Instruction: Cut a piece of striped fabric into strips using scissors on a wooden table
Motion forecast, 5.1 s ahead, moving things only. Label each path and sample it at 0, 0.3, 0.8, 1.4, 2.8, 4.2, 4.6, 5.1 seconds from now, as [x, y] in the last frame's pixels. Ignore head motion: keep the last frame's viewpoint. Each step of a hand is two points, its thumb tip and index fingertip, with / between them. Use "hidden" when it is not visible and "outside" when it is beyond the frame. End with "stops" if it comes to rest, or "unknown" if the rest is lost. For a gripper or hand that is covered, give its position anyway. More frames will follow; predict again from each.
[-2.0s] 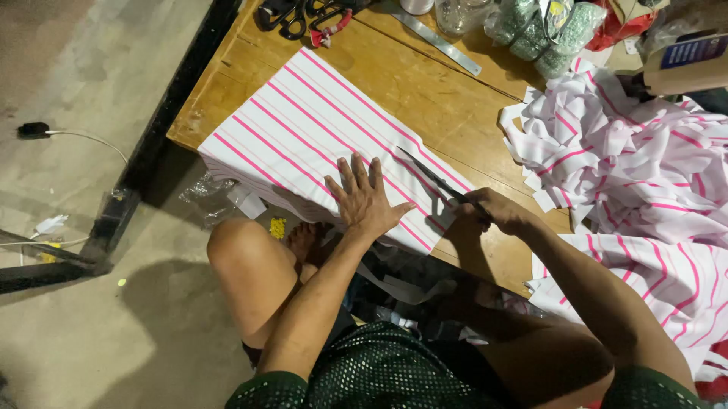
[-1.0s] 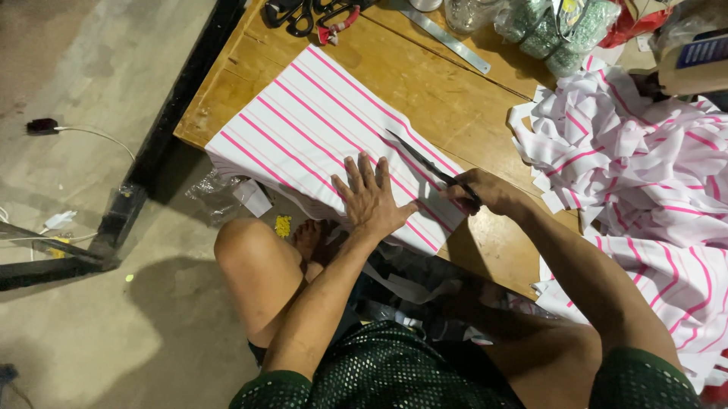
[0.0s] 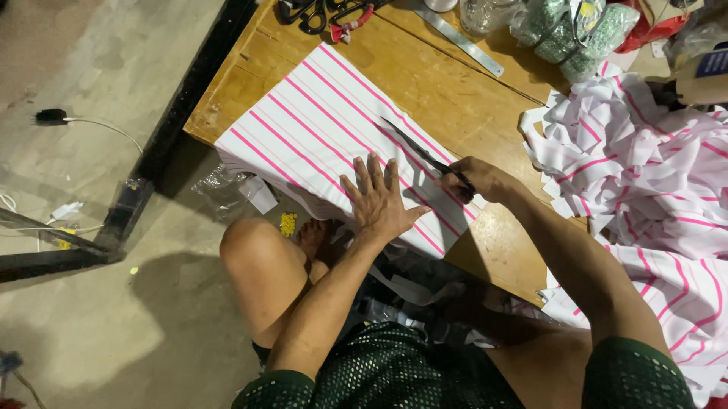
black tailor's scissors: [430, 159] [427, 160] [420, 153] [410, 145] [471, 226] [453, 212] [450, 209] [444, 198]
white fabric piece with pink stripes: [348, 150] [349, 152] [349, 151] [348, 151] [391, 199] stops
left hand: [428, 212]/[391, 163] [428, 212]/[391, 162] [425, 212]/[391, 162] [426, 214]/[391, 163] [413, 199]/[385, 154] [411, 204]/[395, 158] stops
right hand: [433, 183]/[450, 190] [434, 183]/[448, 189] [424, 175]/[437, 180] [412, 168]/[428, 173] [479, 256]/[494, 264] [452, 234]/[468, 248] [448, 232]/[464, 245] [445, 218]/[460, 232]

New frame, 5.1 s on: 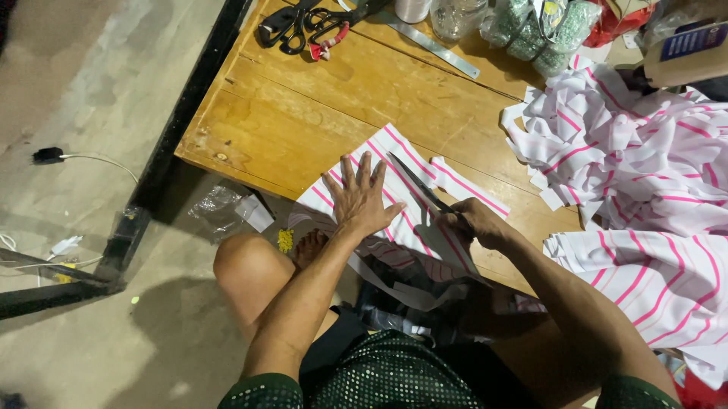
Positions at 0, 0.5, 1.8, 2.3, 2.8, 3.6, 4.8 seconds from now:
black tailor's scissors: [433, 199] [424, 191] [412, 174] [398, 204] [397, 200] [400, 170] [440, 190]
white fabric piece with pink stripes: [386, 207] [384, 207] [381, 206] [369, 206] [362, 205] [362, 205] [348, 172]
left hand: [402, 207]/[382, 163] [402, 207]/[382, 162] [401, 206]/[380, 164] [377, 175]/[357, 149] [429, 179]/[423, 157] [516, 174]/[525, 158] [364, 126]/[353, 95]
right hand: [436, 218]/[452, 230] [427, 213]/[442, 222] [411, 199]/[428, 209] [419, 235]/[424, 228] [413, 211]/[416, 214] [433, 184]/[441, 181] [463, 223]/[465, 206]

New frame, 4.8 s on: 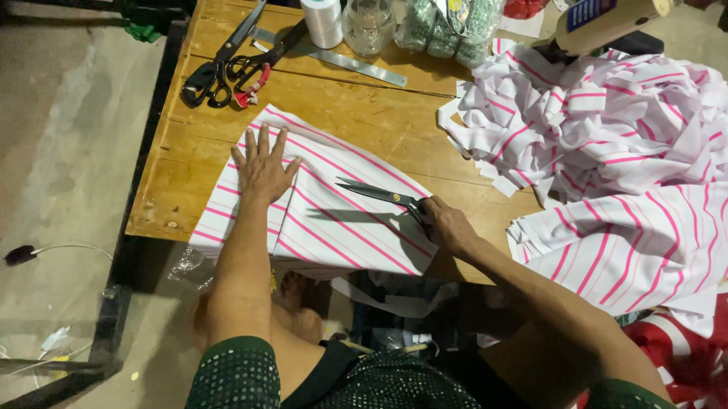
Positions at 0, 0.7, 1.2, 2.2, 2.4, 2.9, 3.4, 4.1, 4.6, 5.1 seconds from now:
black tailor's scissors: [396, 199] [391, 160] [402, 165] [471, 230] [467, 225] [469, 226] [469, 225] [465, 224] [454, 223] [451, 221]
white fabric piece with pink stripes: [309, 199] [289, 189] [287, 184] [292, 183] stops
left hand: [300, 158]/[284, 130] [288, 133]/[275, 102] [404, 231]/[372, 195] unknown
right hand: [425, 226]/[423, 208] [413, 191]/[413, 179] [413, 205]/[420, 197] [487, 257]/[499, 261] [482, 253]/[495, 256] [482, 250]/[495, 256] [490, 250]/[502, 256] [483, 255]/[499, 256] [466, 251]/[485, 255] [462, 251]/[480, 253]

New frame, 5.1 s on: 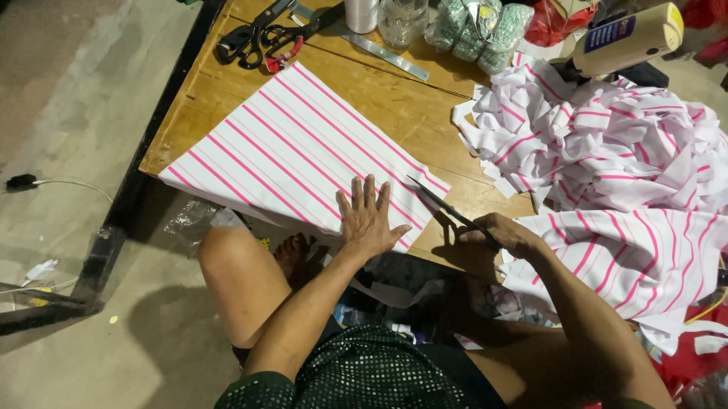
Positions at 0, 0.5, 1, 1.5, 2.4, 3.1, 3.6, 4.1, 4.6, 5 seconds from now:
black tailor's scissors: [454, 212] [450, 212] [449, 212] [446, 212] [438, 205] [432, 200] [429, 197] [425, 192] stops
white fabric piece with pink stripes: [307, 160] [307, 159] [311, 162] [313, 164] [314, 167] [318, 168] [322, 171] [328, 176] stops
left hand: [410, 228]/[385, 184] [411, 229]/[387, 185] [415, 233]/[393, 188] [417, 236]/[398, 190] [418, 240]/[402, 195] [420, 241]/[406, 199] [422, 244]/[410, 203] [424, 249]/[415, 209] [427, 252]/[416, 216] [390, 202]/[381, 175]
right hand: [460, 241]/[476, 247] [464, 239]/[476, 245] [455, 235]/[470, 243] [457, 238]/[469, 245] [444, 231]/[459, 240] [441, 224]/[455, 233] [439, 222]/[453, 228] [435, 217]/[451, 224] stops

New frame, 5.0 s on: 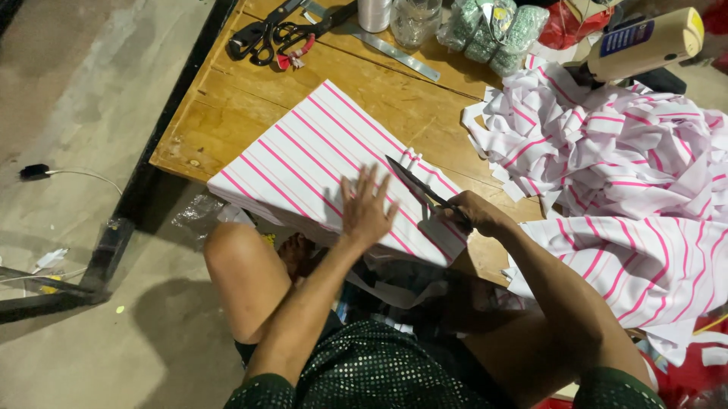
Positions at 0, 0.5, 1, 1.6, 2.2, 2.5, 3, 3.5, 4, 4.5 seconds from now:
white fabric piece with pink stripes: [338, 177] [339, 177] [340, 179] [341, 180] [341, 182] [342, 182] [351, 188] [358, 195] [360, 197] [364, 201]
left hand: [398, 202]/[390, 176] [364, 167]/[335, 132] [365, 168]/[337, 133] [365, 168]/[337, 133] [366, 168]/[338, 133] [366, 169]/[339, 134] [375, 176]/[349, 139] [382, 186]/[356, 148] [384, 188]/[358, 150] [389, 194]/[362, 156]
right hand: [440, 215]/[457, 222] [438, 215]/[457, 223] [430, 208]/[446, 217] [428, 209]/[445, 218] [435, 212]/[451, 219] [434, 212]/[452, 219] [434, 210]/[449, 218] [427, 210]/[445, 221] [424, 209]/[442, 218] [420, 210]/[438, 220]

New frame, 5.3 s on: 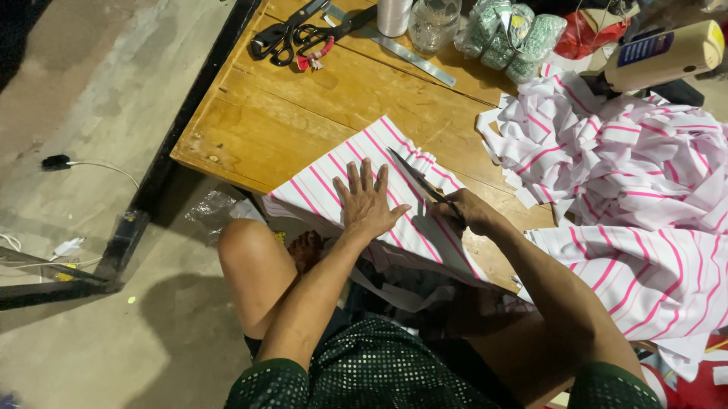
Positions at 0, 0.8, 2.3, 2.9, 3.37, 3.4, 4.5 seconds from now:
black tailor's scissors: [429, 189] [421, 182] [408, 170] [409, 171] [399, 199] [399, 201] [365, 179]
white fabric piece with pink stripes: [381, 207] [383, 209] [375, 213] [373, 213] [362, 209] [362, 209] [330, 189]
narrow pink-striped fabric strip: [425, 162] [425, 162] [425, 162] [425, 162] [425, 162] [425, 162] [596, 106]
left hand: [409, 208]/[384, 167] [405, 216]/[387, 173] [389, 176]/[370, 143] [389, 175]/[371, 144] [366, 148]/[349, 122] [365, 148]/[349, 121] [584, 114]/[582, 90]
right hand: [428, 212]/[443, 220] [421, 202]/[434, 211] [406, 191]/[423, 200] [404, 192]/[422, 203] [417, 225]/[416, 226] [415, 228]/[414, 226] [392, 212]/[397, 214]

